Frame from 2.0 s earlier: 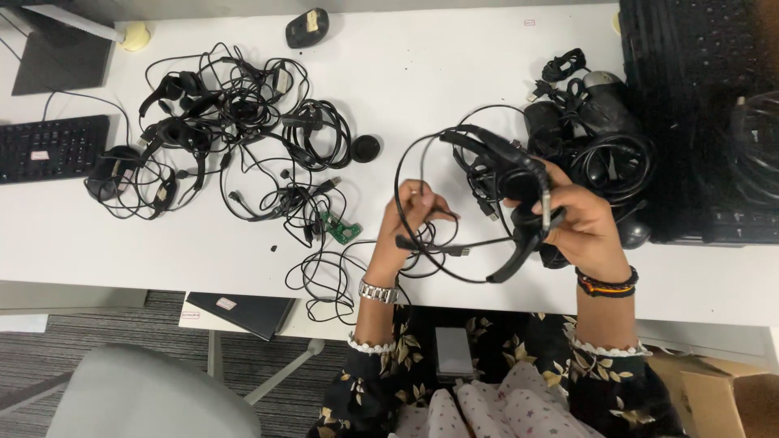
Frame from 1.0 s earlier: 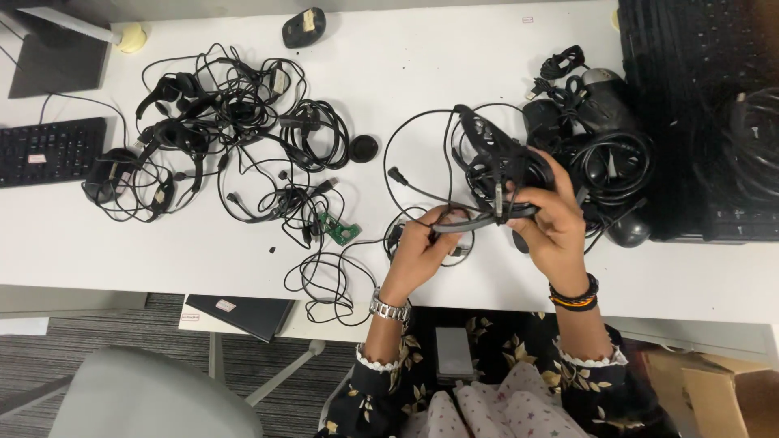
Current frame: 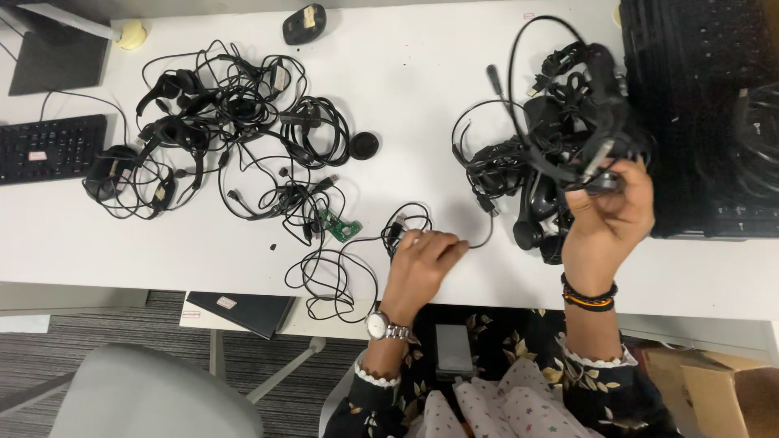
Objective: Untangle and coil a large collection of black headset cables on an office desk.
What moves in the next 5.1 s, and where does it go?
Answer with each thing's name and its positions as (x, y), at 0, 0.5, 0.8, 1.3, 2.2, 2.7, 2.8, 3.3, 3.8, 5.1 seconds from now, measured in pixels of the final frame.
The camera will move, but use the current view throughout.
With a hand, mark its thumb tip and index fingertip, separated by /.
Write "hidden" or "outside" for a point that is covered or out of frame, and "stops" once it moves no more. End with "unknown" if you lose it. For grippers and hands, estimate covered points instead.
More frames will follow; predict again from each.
black headset with inline control: (584, 128) (538, 155) (510, 170) (537, 157) (491, 184) (474, 290) (474, 283) (570, 137) (495, 241) (497, 172)
left hand: (456, 252)/(462, 246) (451, 218)/(429, 203) (489, 222)/(455, 141) (495, 259)/(485, 234) (456, 217)/(460, 218) (413, 190)/(417, 181) (433, 195)/(436, 186) (476, 251)/(466, 247) (443, 216)/(427, 207) (390, 172)/(391, 181)
right hand: (569, 184)/(604, 171) (532, 210)/(554, 184) (513, 225)/(532, 200) (529, 196)/(538, 189) (517, 227)/(492, 217) (517, 296)/(504, 289) (513, 291)/(506, 282) (561, 184)/(577, 173) (532, 260)/(516, 249) (527, 215)/(498, 204)

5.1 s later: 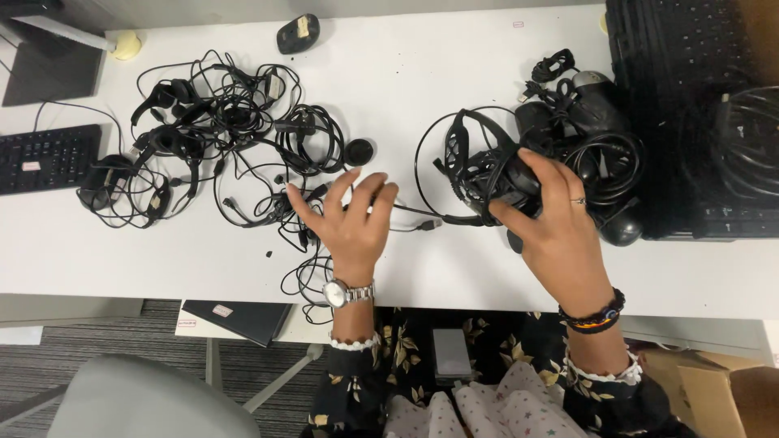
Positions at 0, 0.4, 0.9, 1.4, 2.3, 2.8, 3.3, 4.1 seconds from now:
black headset with inline control: (493, 176) (472, 273) (498, 187) (493, 165) (509, 226) (557, 208) (544, 198) (588, 148)
left hand: (387, 178)/(389, 187) (397, 171)/(376, 172) (449, 224)/(446, 215) (426, 239)/(424, 234) (438, 212)/(448, 211) (416, 207)/(436, 218) (419, 222)/(425, 229) (414, 236)/(423, 218)
right hand: (523, 219)/(495, 209) (503, 294)/(483, 278) (520, 220)/(531, 196) (526, 204)/(500, 193) (536, 242)/(541, 226) (591, 210)/(570, 187) (595, 201)/(573, 212) (586, 208)/(614, 160)

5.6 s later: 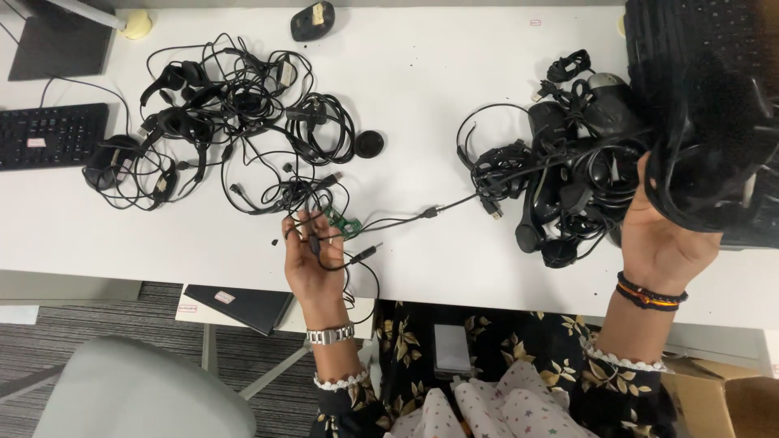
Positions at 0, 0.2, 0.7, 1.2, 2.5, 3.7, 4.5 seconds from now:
black headset with inline control: (700, 158) (694, 158) (536, 241) (577, 152) (553, 162) (577, 154) (611, 134)
left hand: (293, 225)/(294, 219) (319, 234)/(323, 229) (477, 220)/(446, 152) (480, 259)/(472, 255) (474, 243)/(480, 241) (448, 234)/(444, 229) (390, 226)/(394, 222)
right hand: (689, 195)/(709, 166) (678, 202)/(710, 160) (574, 261)/(576, 237) (575, 194)/(582, 187) (558, 215)/(584, 190) (574, 211)/(607, 188) (602, 189)/(643, 174)

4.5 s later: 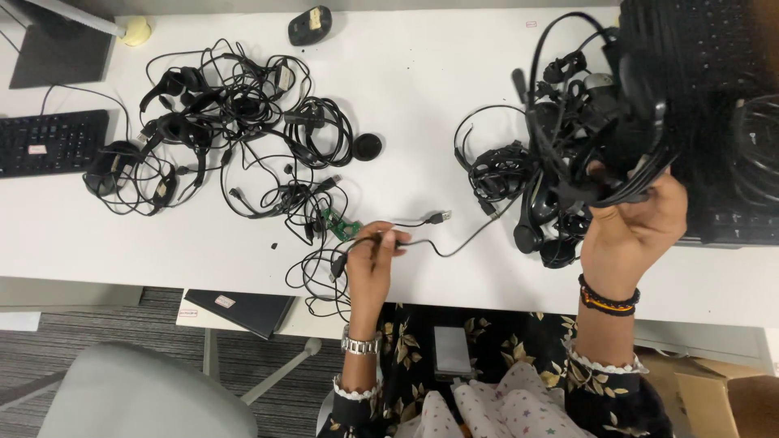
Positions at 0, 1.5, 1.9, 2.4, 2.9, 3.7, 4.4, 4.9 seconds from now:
black headset with inline control: (602, 134) (489, 197) (489, 265) (488, 210) (489, 171) (466, 193) (457, 192) (448, 194)
left hand: (387, 229)/(391, 224) (466, 256)/(444, 241) (442, 244)/(423, 228) (460, 210)/(471, 216) (465, 244)/(456, 234) (444, 223)/(424, 191) (444, 218)/(439, 212) (440, 220)/(432, 218)
right hand: (595, 189)/(634, 174) (513, 236)/(497, 220) (524, 290)/(503, 277) (509, 237)/(510, 215) (508, 206)/(496, 201) (491, 231)/(475, 226) (475, 234)/(461, 229) (467, 239)/(457, 233)

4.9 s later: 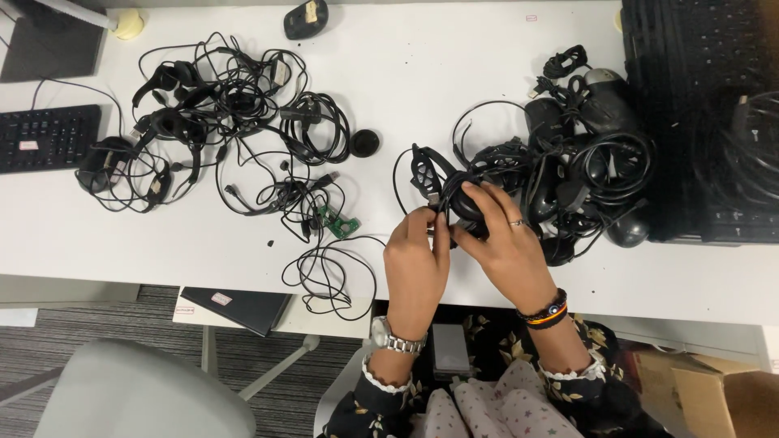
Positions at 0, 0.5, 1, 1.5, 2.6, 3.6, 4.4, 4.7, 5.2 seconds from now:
black headset with inline control: (450, 192) (440, 193) (451, 196) (476, 196) (582, 165) stops
round black ear pad: (364, 142) (364, 142) (364, 142) (364, 142) (364, 142) (415, 167) (423, 133) stops
black USB cable with green circuit board: (332, 258) (332, 258) (332, 258) (332, 258) (332, 258) (332, 258) (362, 219) (346, 231) (337, 239)
left hand: (441, 219)/(433, 217) (425, 214)/(423, 193) (432, 209)/(414, 188) (446, 202)/(431, 185) (446, 205)/(440, 188) (385, 210)/(369, 190) (351, 219)/(350, 197) (400, 219)/(390, 203) (447, 212)/(447, 201)
right hand: (469, 238)/(459, 232) (457, 239)/(449, 233) (471, 234)/(457, 227) (482, 234)/(475, 203) (542, 186)/(569, 166) (431, 164)/(427, 159) (417, 191)/(414, 186) (448, 163)/(445, 159) (454, 198)/(453, 157)

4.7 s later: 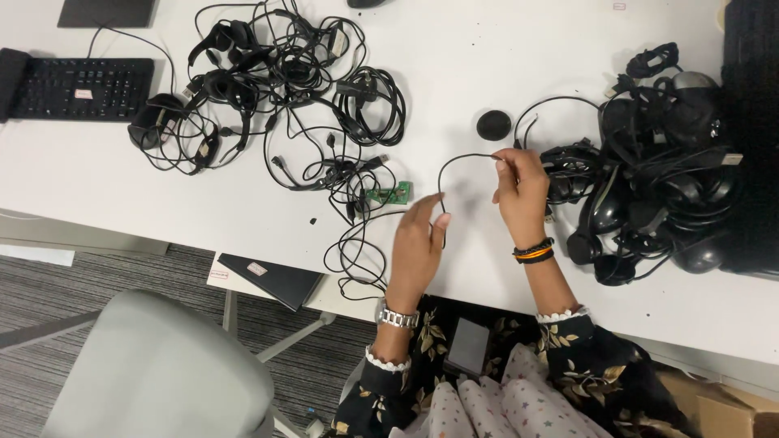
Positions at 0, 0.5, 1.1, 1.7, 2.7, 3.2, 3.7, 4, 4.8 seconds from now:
black USB cable with green circuit board: (389, 217) (382, 223) (385, 219) (419, 210) (440, 195) (437, 195) (435, 203) (450, 203) (436, 220)
slim black headset with microphone: (315, 168) (315, 168) (315, 168) (315, 168) (317, 169) (319, 147) (382, 173) (471, 191) (541, 208)
left hand: (445, 212)/(436, 194) (495, 211)/(495, 200) (489, 259)/(485, 219) (529, 237)/(535, 223) (342, 197)/(321, 175) (337, 197)/(303, 166) (386, 184)/(389, 179) (471, 232)/(468, 235) (509, 228)/(485, 225)
right hand: (500, 162)/(496, 157) (503, 198)/(510, 154) (642, 155)/(636, 153) (450, 249)/(446, 194) (490, 198)/(481, 181) (486, 207)/(478, 176) (485, 242)/(465, 178) (483, 212)/(505, 154) (548, 225)/(512, 197)

